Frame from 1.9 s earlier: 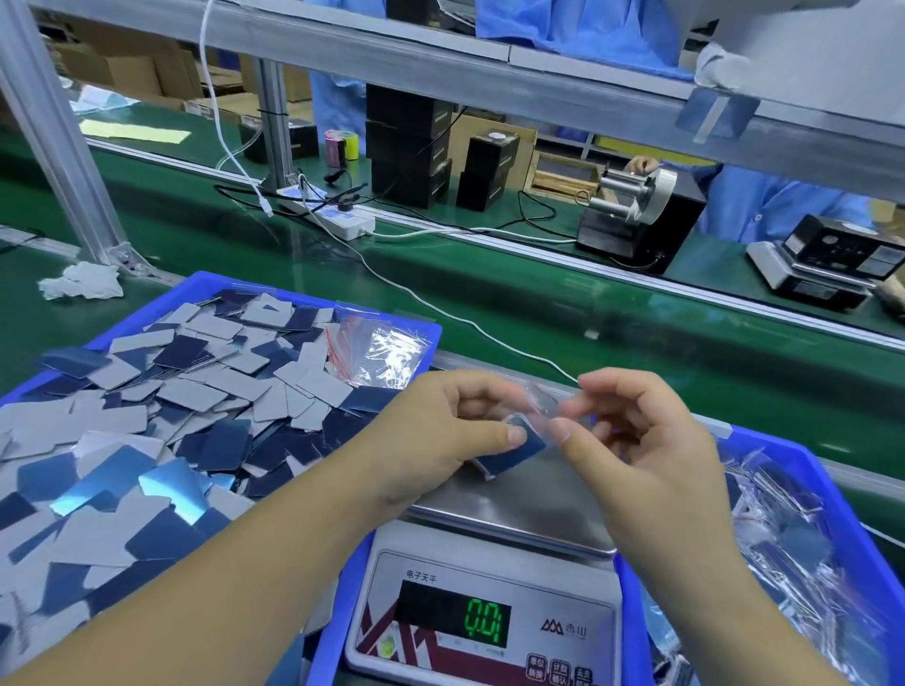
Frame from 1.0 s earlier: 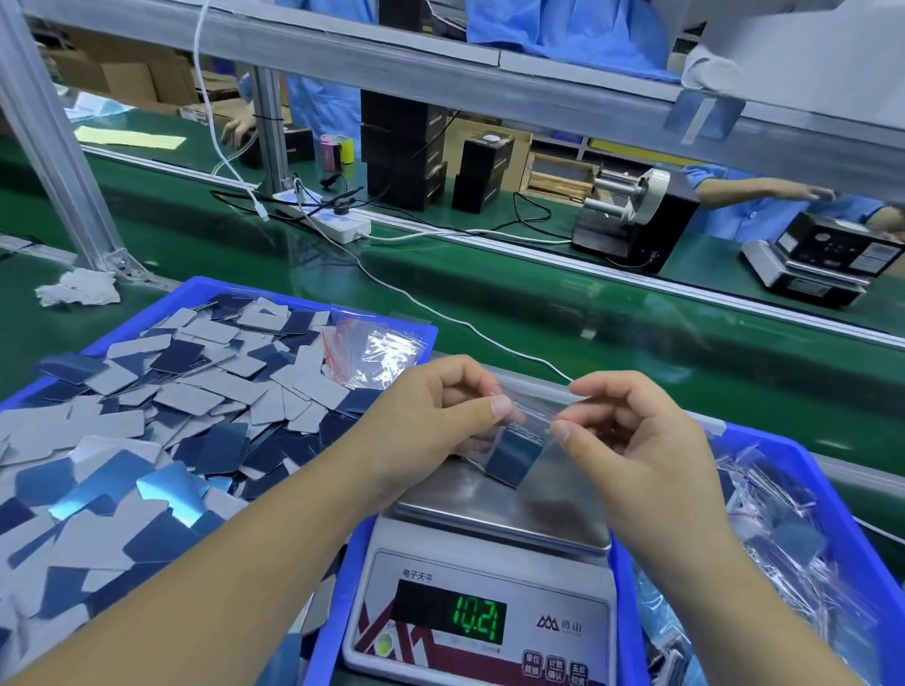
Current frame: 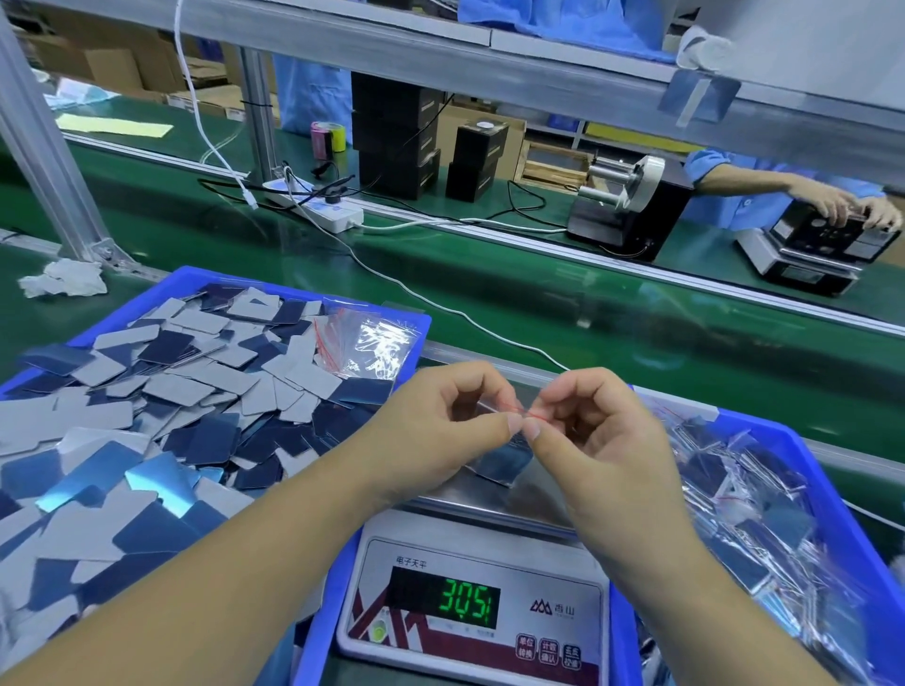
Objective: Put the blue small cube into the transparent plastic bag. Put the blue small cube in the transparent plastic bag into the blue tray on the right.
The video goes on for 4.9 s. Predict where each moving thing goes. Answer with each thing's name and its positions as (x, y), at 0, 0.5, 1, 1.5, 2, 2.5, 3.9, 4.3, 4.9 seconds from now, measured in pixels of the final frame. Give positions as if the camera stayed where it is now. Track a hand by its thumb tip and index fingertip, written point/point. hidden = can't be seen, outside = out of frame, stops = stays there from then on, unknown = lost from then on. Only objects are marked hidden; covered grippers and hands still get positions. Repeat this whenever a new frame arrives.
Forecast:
clear plastic bag with blue tiles: (503, 458) (506, 439) (511, 446) (508, 451) (508, 451) (520, 440) hidden hidden hidden
left hand: (522, 419)/(521, 419) (494, 400)/(490, 394) (470, 357)/(476, 364) (476, 370)/(481, 343) (473, 379)/(479, 353) (475, 387)/(490, 380) (252, 303)/(270, 354) (245, 286)/(266, 337) (256, 288)/(276, 339)
right hand: (517, 425)/(533, 400) (531, 416)/(557, 407) (539, 440)/(537, 429) (534, 442)/(527, 418) (529, 437)/(531, 400) (490, 461)/(514, 400) (320, 423)/(323, 437) (285, 467)/(270, 426) (171, 536)/(262, 487)

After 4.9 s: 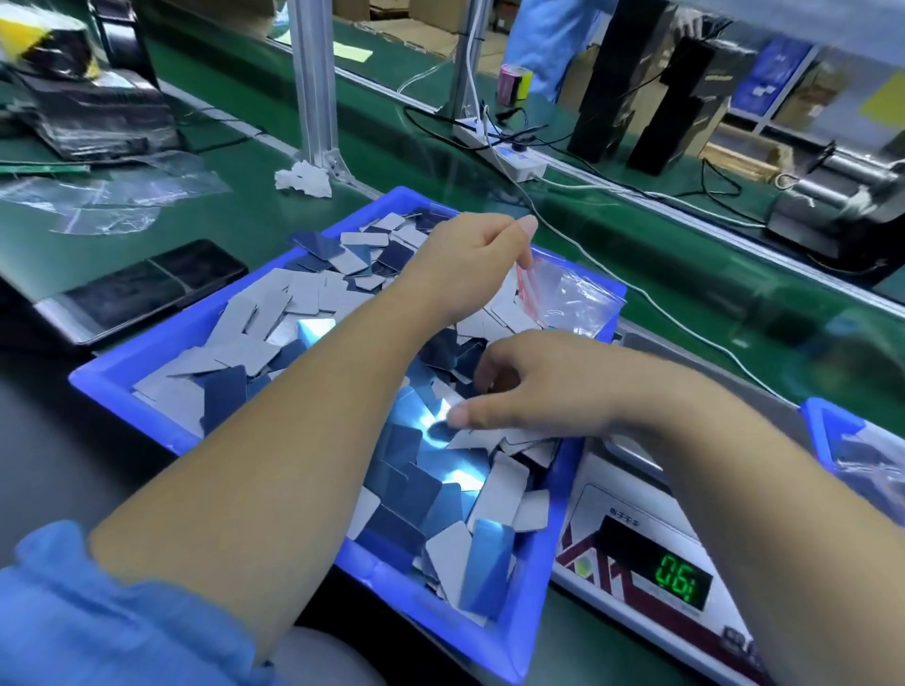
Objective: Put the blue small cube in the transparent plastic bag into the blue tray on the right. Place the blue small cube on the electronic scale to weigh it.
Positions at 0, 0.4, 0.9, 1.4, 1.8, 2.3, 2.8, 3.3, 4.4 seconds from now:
stack of small blue tiles: hidden (428, 429) (504, 356) (560, 310) (630, 275) (719, 366) (723, 426) hidden hidden
handful of blue and white tiles: hidden hidden hidden (492, 339) (483, 310) (506, 293) (565, 283) (554, 307) (586, 325)
left hand: (530, 215)/(526, 270) (513, 206)/(510, 261) (485, 178)/(492, 234) (540, 310)/(521, 290) (516, 269)/(452, 275) (503, 268)/(464, 284) (561, 245)/(523, 259) (559, 274)/(525, 286) (619, 317)/(609, 295)
right hand: (444, 420)/(490, 403) (397, 456)/(472, 415) (490, 355)/(498, 348) (559, 300)/(559, 288) (627, 270)/(626, 257) (713, 360)/(712, 322) (748, 403)/(733, 385) (648, 356)/(646, 308) (614, 327)/(618, 333)

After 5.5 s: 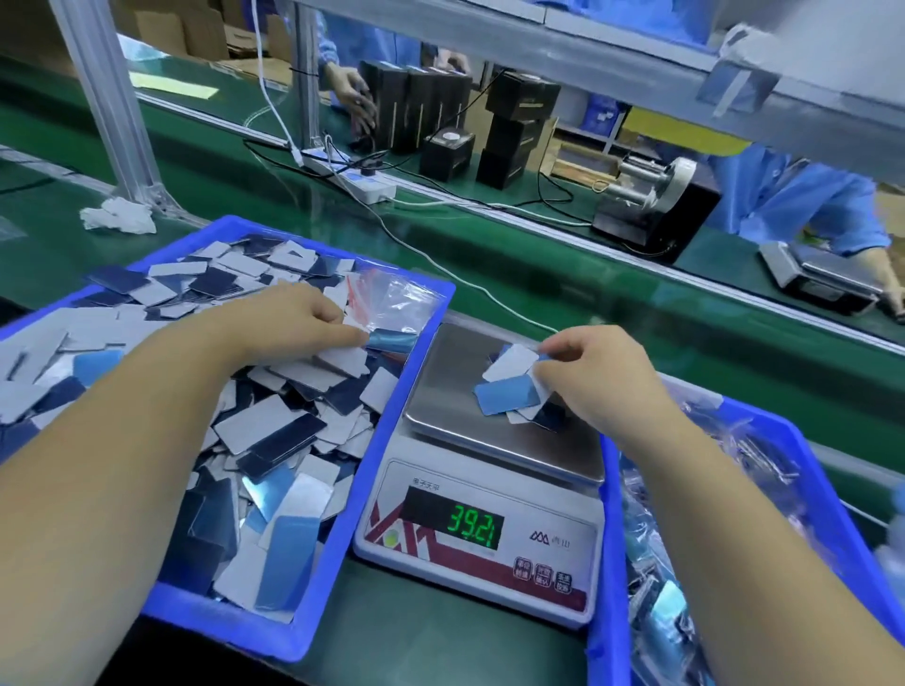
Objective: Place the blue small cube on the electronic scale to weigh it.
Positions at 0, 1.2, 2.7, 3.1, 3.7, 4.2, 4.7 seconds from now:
handful of blue and white tiles: (512, 382) (514, 381) (526, 383) (532, 376) (532, 347) (523, 349) (515, 314)
left hand: (364, 336)/(304, 334) (455, 346)/(433, 353) (515, 378)/(491, 372) (512, 370)/(490, 368) (518, 333)/(495, 335) (512, 358)/(496, 336) (494, 323)/(476, 306)
right hand: (545, 366)/(537, 370) (543, 359)/(545, 359) (534, 385)/(553, 381) (540, 378)/(567, 375) (561, 340)/(570, 337) (541, 336)/(554, 337) (525, 364)/(525, 360)

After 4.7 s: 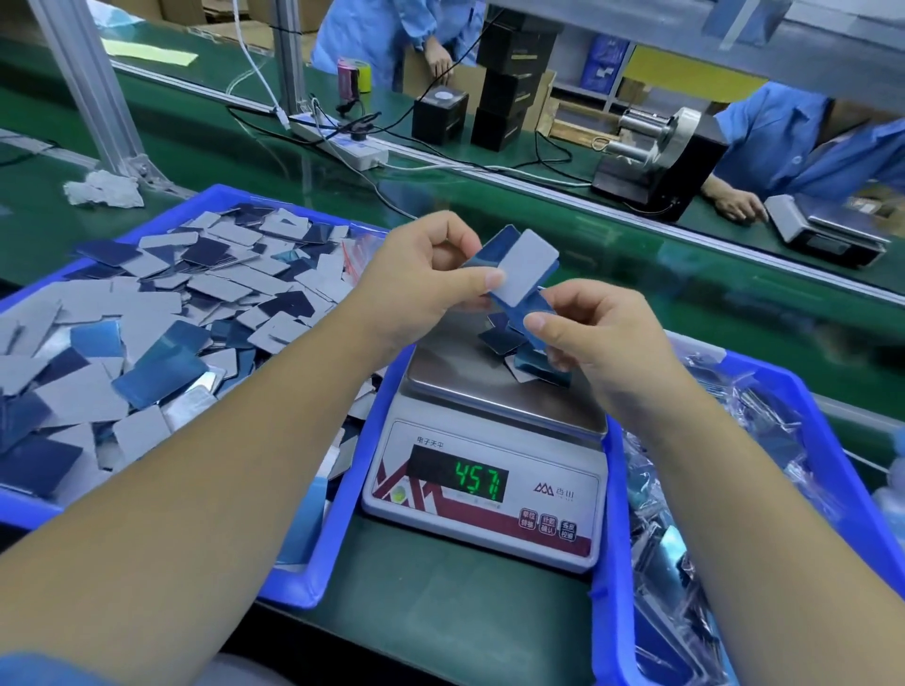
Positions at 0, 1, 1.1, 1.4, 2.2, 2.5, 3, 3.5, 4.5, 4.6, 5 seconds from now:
stack of small blue tiles: (520, 355) (520, 355) (520, 355) (540, 329) (541, 321) (544, 315) (552, 316) (577, 282) (562, 306) (565, 303) (571, 301)
left hand: (493, 279)/(474, 261) (394, 287)/(390, 296) (451, 293)/(454, 292) (544, 367)/(491, 330) (517, 353)/(520, 304) (511, 339)/(523, 298) (508, 340)/(536, 295) (521, 336)/(576, 256) (509, 337)/(583, 268) (513, 347)/(593, 277) (511, 331)/(559, 298)
right hand: (526, 319)/(525, 315) (546, 334)/(537, 330) (550, 327)/(550, 311) (534, 359)/(564, 355) (523, 370)/(551, 359) (523, 366)/(555, 353) (522, 368)/(543, 338) (530, 341)/(570, 328) (527, 353)/(525, 296) (528, 354)/(522, 305) (541, 342)/(541, 304)

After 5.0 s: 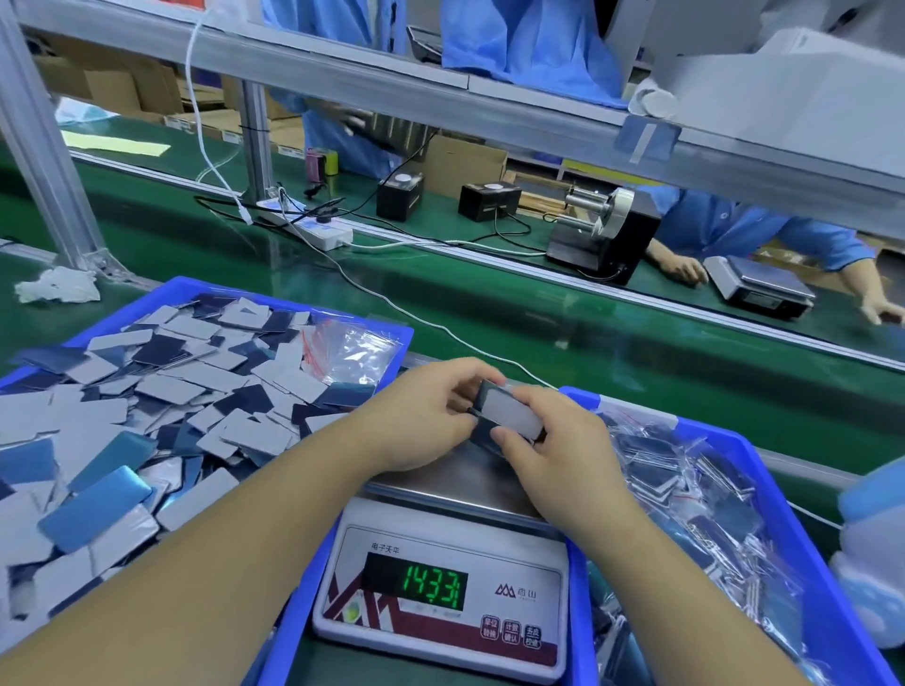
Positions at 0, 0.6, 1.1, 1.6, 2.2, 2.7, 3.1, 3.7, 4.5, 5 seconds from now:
stack of small blue tiles: (503, 417) (493, 420) (524, 410) (490, 428) (499, 428) (489, 432) (493, 434) (510, 425) (492, 438) (503, 405)
small transparent zip bag: hidden hidden hidden hidden hidden hidden hidden hidden (370, 351) (466, 412)
left hand: (466, 420)/(509, 386) (456, 376)/(469, 389) (424, 339)/(430, 338) (433, 364)/(450, 362) (486, 442)/(510, 423) (480, 435)/(507, 396) (462, 438)/(515, 389) (473, 437)/(504, 393) (364, 320)/(376, 321) (478, 387)/(476, 382)
right hand: (495, 430)/(493, 391) (496, 435)/(498, 423) (519, 422)/(527, 420) (500, 438)/(485, 405) (498, 441)/(487, 433) (498, 429)/(492, 420) (497, 440)/(504, 429) (514, 437)/(509, 415) (493, 446)/(487, 431) (495, 417)/(495, 391)

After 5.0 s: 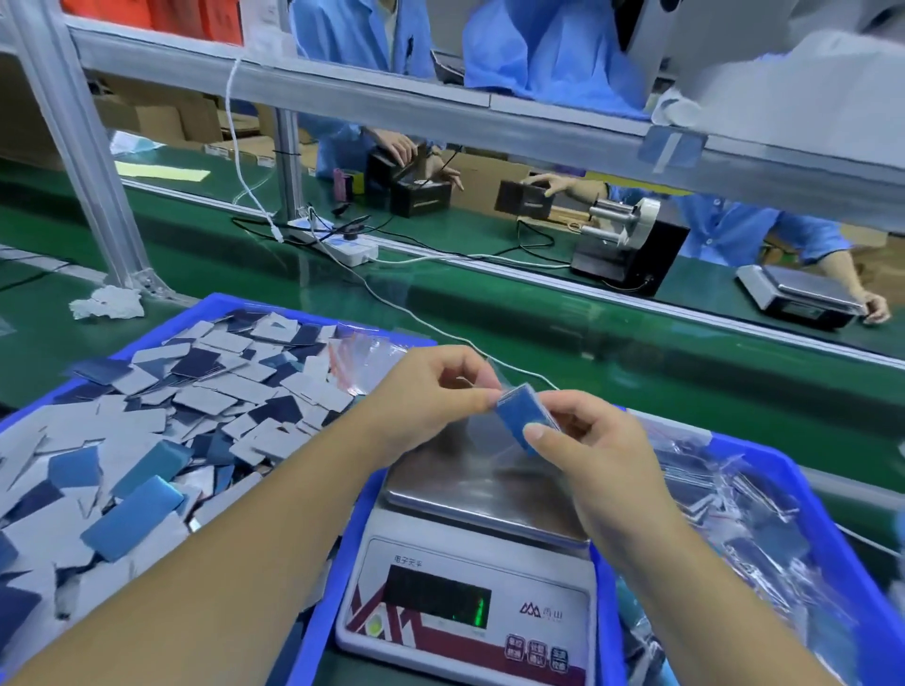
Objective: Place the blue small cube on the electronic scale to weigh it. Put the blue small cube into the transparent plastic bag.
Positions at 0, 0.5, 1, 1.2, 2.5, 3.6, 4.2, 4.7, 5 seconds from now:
stack of small blue tiles: (526, 417) (589, 378) (552, 397) (564, 392) (546, 406) (527, 423) (501, 381) (515, 433) (511, 423)
small transparent zip bag: (489, 424) (536, 354) (503, 367) (485, 354) (470, 358) (499, 386) (506, 367) (528, 416) (530, 406)
left hand: (501, 399)/(499, 394) (543, 427)/(533, 431) (527, 428)/(541, 421) (523, 394)/(476, 406) (511, 355)/(489, 392) (534, 423)/(540, 416) (548, 423)/(551, 400) (539, 419)/(558, 398) (524, 408)/(541, 385)
right hand: (519, 430)/(517, 403) (580, 389)/(584, 365) (545, 411)/(545, 384) (557, 402)/(560, 379) (543, 417)/(541, 391) (524, 434)/(544, 402) (539, 407)/(548, 403) (556, 398)/(590, 363) (543, 403)/(564, 381)

